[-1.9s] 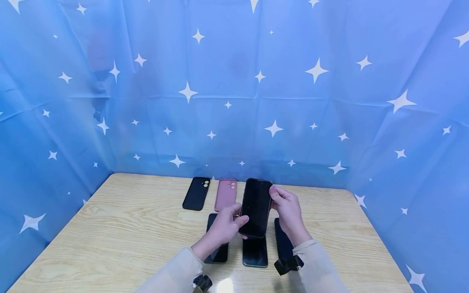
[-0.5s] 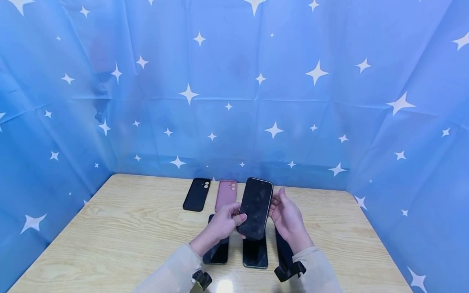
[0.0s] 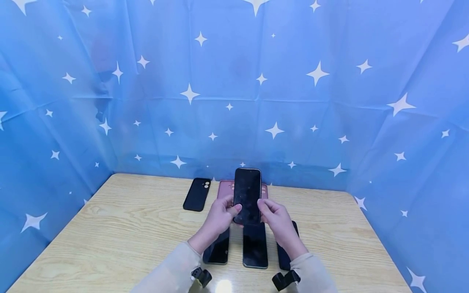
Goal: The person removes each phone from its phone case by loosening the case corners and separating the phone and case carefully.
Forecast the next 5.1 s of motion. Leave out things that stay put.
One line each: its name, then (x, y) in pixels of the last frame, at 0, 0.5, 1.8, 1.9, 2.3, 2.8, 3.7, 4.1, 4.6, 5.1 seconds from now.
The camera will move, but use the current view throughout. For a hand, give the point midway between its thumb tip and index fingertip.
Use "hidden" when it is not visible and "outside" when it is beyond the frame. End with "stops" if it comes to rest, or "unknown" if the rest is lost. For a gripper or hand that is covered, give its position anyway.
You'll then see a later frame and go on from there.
right hand: (261, 202) (258, 205) (266, 201) (265, 202) (265, 211) (266, 210) (258, 215) (260, 216) (259, 219) (264, 219)

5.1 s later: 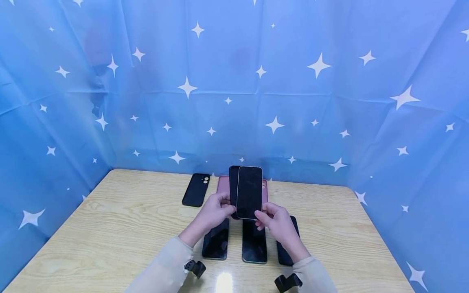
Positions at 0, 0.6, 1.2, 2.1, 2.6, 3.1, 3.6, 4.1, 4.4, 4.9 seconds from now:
black-screen smartphone: (249, 193) (256, 195) (265, 198) (284, 207) (300, 213) (314, 223) (321, 235) (323, 241) stops
black phone case: (240, 192) (241, 194) (245, 193) (256, 190) (264, 189) (270, 188) (274, 186) (279, 185) stops
left hand: (242, 207) (242, 211) (244, 210) (256, 203) (264, 202) (270, 200) (275, 197) (279, 198) stops
right hand: (264, 215) (272, 216) (282, 218) (302, 226) (318, 234) (332, 245) (342, 253) (345, 259) (345, 261) (346, 268)

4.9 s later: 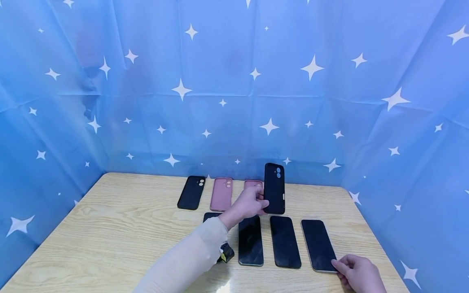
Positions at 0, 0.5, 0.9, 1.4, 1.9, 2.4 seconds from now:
right hand: (341, 268) (343, 262) (333, 249) (327, 241) (323, 241) unknown

